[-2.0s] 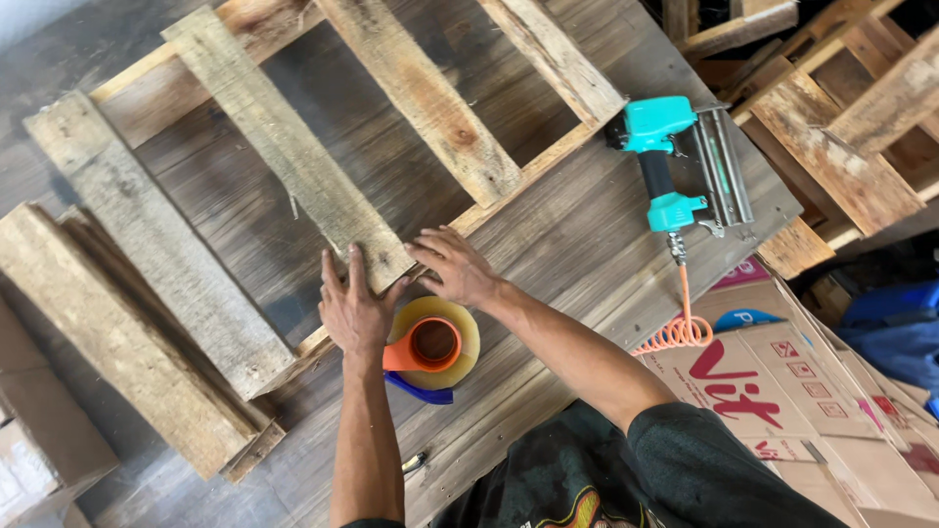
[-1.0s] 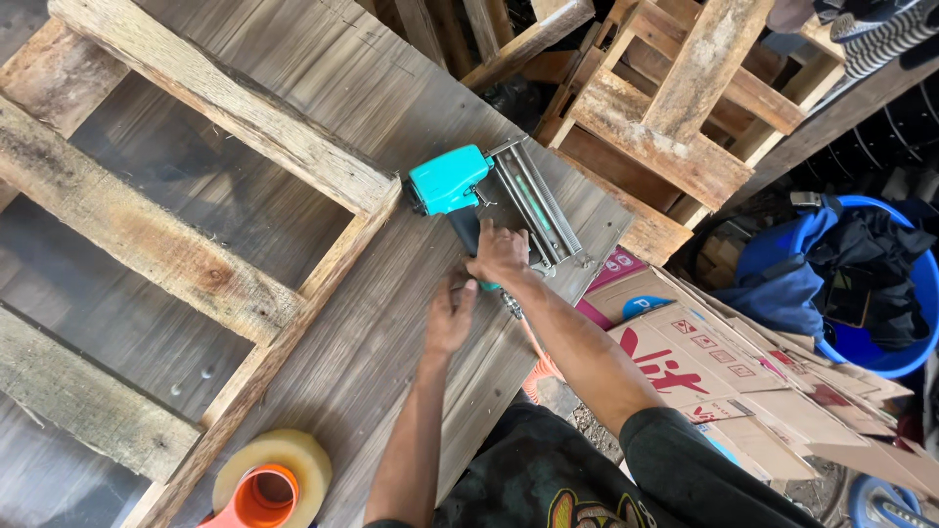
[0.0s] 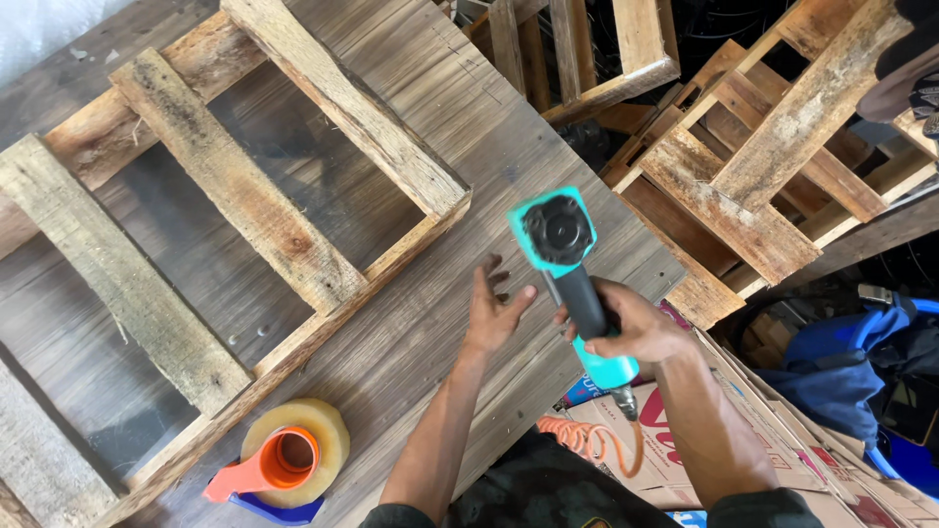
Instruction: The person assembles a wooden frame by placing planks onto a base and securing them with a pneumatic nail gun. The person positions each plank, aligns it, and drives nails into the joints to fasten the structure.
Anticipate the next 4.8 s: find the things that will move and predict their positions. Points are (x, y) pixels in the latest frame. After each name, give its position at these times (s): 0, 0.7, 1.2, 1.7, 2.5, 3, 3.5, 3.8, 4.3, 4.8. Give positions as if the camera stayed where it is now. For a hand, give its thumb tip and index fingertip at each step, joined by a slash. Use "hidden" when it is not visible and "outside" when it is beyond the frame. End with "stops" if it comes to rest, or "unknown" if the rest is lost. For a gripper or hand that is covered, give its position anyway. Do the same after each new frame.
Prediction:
teal pneumatic nail gun: (572, 279) (407, 300) (358, 251) (364, 234) (372, 232) (362, 241) (316, 279) (306, 287) (323, 279) (339, 266)
left hand: (537, 289)/(496, 256) (420, 316)/(393, 325) (395, 322)/(379, 314) (333, 288)/(326, 261) (337, 291)/(327, 267) (331, 293)/(327, 266) (327, 294)/(326, 265) stops
right hand: (585, 350)/(567, 312) (453, 331)/(474, 325) (423, 281)/(429, 266) (430, 269)/(435, 247) (430, 260)/(435, 241) (429, 265)/(430, 247) (388, 290)/(405, 265) (382, 290)/(394, 268) (399, 298)/(406, 281) (418, 286)/(419, 268)

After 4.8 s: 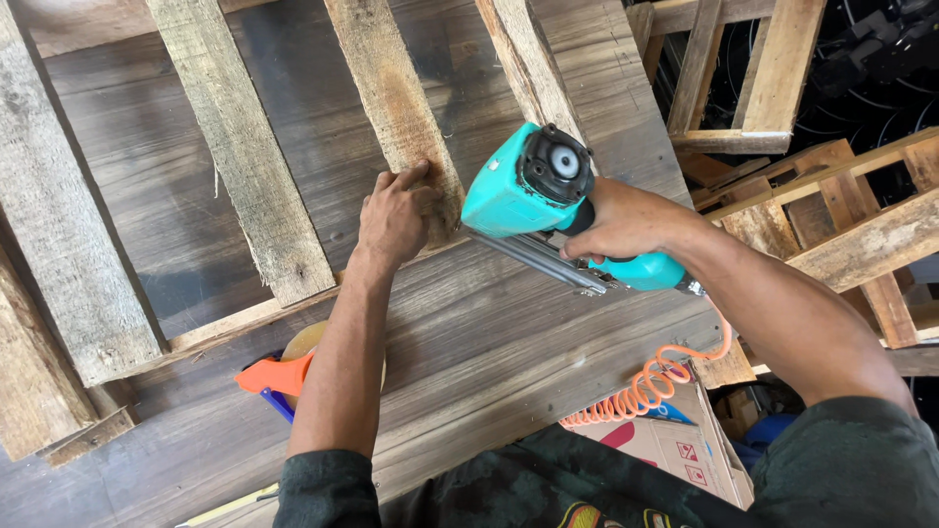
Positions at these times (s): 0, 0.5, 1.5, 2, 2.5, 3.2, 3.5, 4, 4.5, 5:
teal pneumatic nail gun: (549, 205) (545, 210) (563, 210) (563, 210) (542, 225) (400, 258) (400, 255) (391, 256) (354, 272) (356, 269)
left hand: (424, 219)/(438, 199) (424, 219)/(436, 199) (439, 224)/(436, 197) (438, 224)/(435, 198) (360, 209)/(354, 182) (312, 255)/(310, 231) (313, 257)/(310, 233) (309, 256)/(307, 234) (301, 252)/(307, 236) (302, 254)/(308, 235)
right hand: (565, 252)/(564, 234) (557, 251)/(561, 241) (574, 252)/(573, 237) (567, 247)/(569, 236) (561, 275)/(556, 260) (417, 304)/(422, 286) (409, 295)/(419, 280) (409, 309)/(416, 292) (374, 321)/(374, 302) (373, 309)/(377, 289)

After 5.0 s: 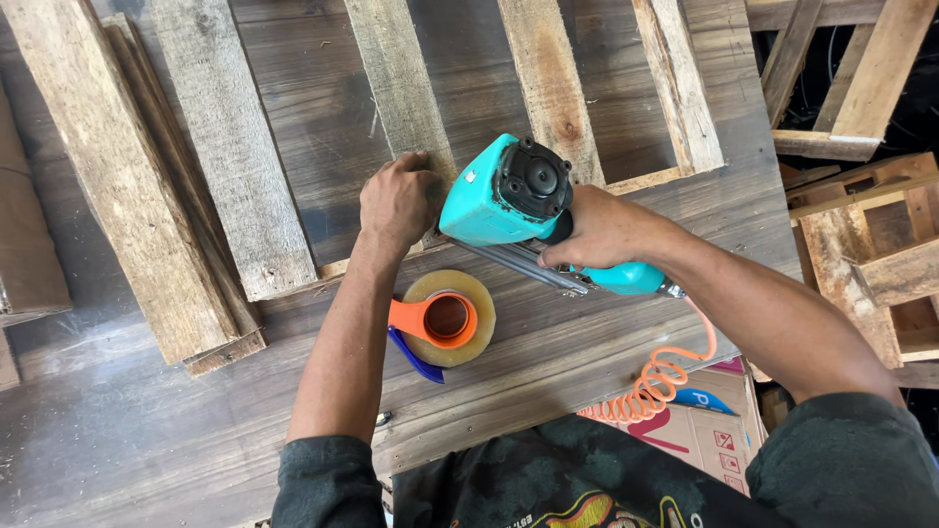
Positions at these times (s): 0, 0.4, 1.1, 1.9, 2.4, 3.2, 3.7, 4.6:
teal pneumatic nail gun: (525, 213) (541, 214) (542, 213) (551, 214) (571, 211) (704, 281) (726, 271) (715, 280)
left hand: (430, 202)/(437, 184) (427, 204)/(436, 182) (427, 204)/(437, 182) (436, 208)/(436, 183) (438, 206)/(438, 181) (628, 277)/(611, 237) (648, 276)/(633, 247) (269, 259)/(235, 253)
right hand: (541, 252)/(540, 235) (559, 254)/(554, 238) (559, 251)/(558, 236) (572, 249)/(565, 234) (582, 251)/(579, 239) (689, 322)/(676, 265) (687, 302)/(701, 260) (436, 321)/(432, 261)

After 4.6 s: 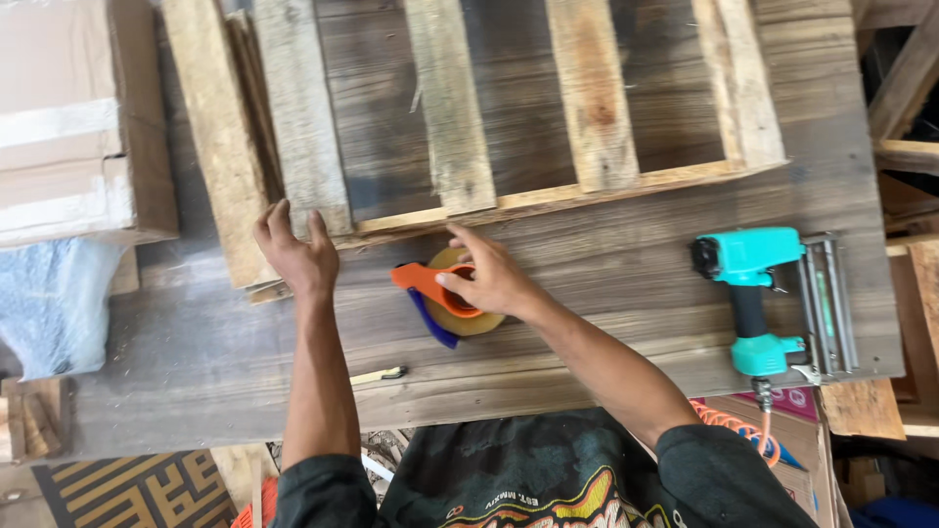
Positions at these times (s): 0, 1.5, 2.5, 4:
slatted wooden frame: (506, 95) (446, 22) (507, 21) (560, 40)
left hand: (314, 210)/(287, 201) (413, 175)/(416, 178) (379, 161)/(342, 133) (441, 163)/(402, 149)
right hand: (442, 281)/(449, 227) (401, 172)/(441, 109) (548, 158)/(562, 94) (501, 181)/(524, 115)

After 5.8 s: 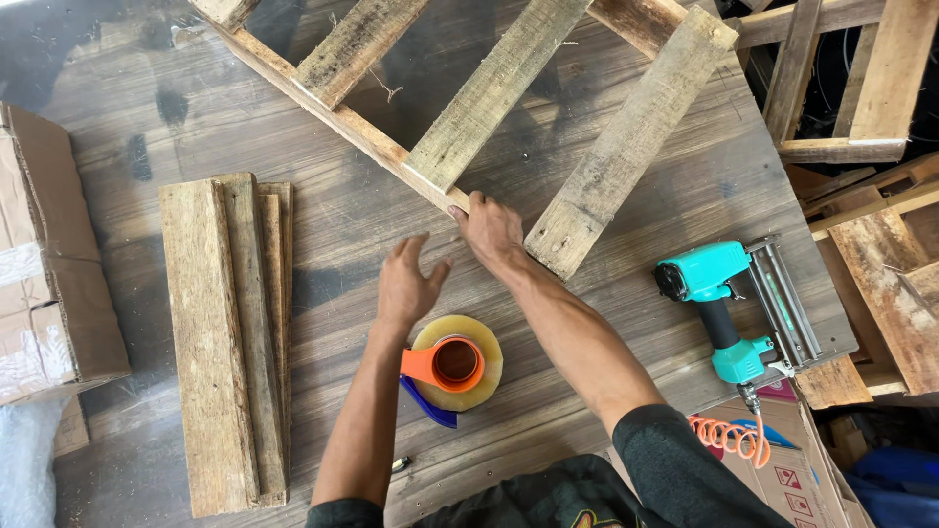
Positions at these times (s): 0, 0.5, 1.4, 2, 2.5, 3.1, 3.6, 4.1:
slatted wooden frame: (469, 81) (422, 104) (469, 106) (447, 130) (413, 149) (397, 152) (394, 155) (398, 165)
stack of loose wooden planks: (227, 340) (227, 340) (183, 376) (180, 384) stops
left hand: (447, 262)/(431, 236) (460, 245)/(437, 204) (305, 299)/(265, 291) (399, 285)/(354, 243) (425, 319)/(370, 264) (512, 290)/(486, 263) (509, 283)/(487, 259) (529, 276)/(504, 255)
right hand: (450, 216)/(474, 213) (497, 248)/(522, 237) (386, 239)/(391, 184) (417, 281)/(418, 253) (540, 284)/(546, 236) (538, 279)/(533, 254) (536, 272)/(536, 241) (548, 269)/(561, 248)

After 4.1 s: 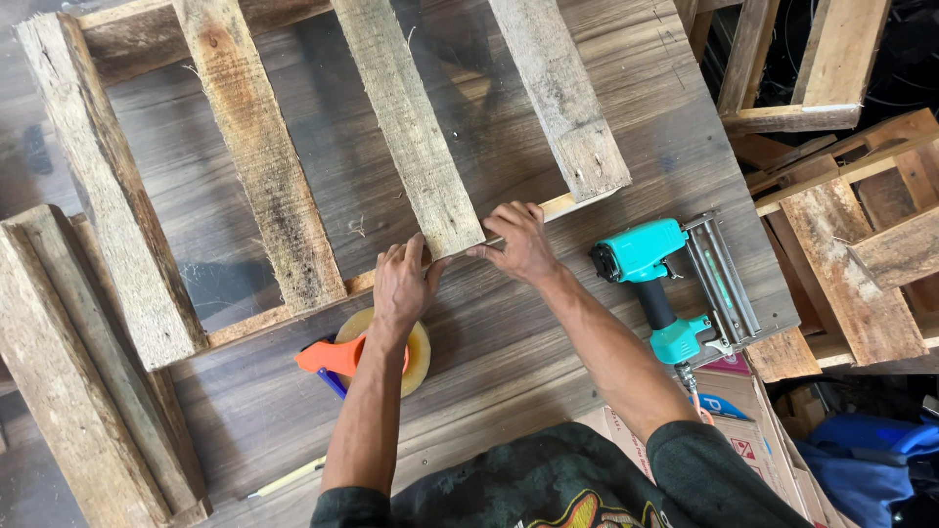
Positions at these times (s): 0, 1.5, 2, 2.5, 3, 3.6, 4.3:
teal pneumatic nail gun: (668, 283) (668, 283) (666, 286) (647, 278) (706, 296) (583, 196) (563, 195)
left hand: (449, 261)/(423, 240) (449, 263)/(420, 238) (583, 282)/(570, 250) (613, 283)/(594, 237) (597, 263)/(560, 209) (445, 264)/(421, 221) (448, 266)/(425, 224)
right hand: (468, 253)/(484, 231) (465, 252)/(478, 222) (605, 269)/(654, 239) (626, 310)/(669, 269) (719, 338)/(720, 319) (615, 254)/(599, 206) (597, 232)/(594, 212)

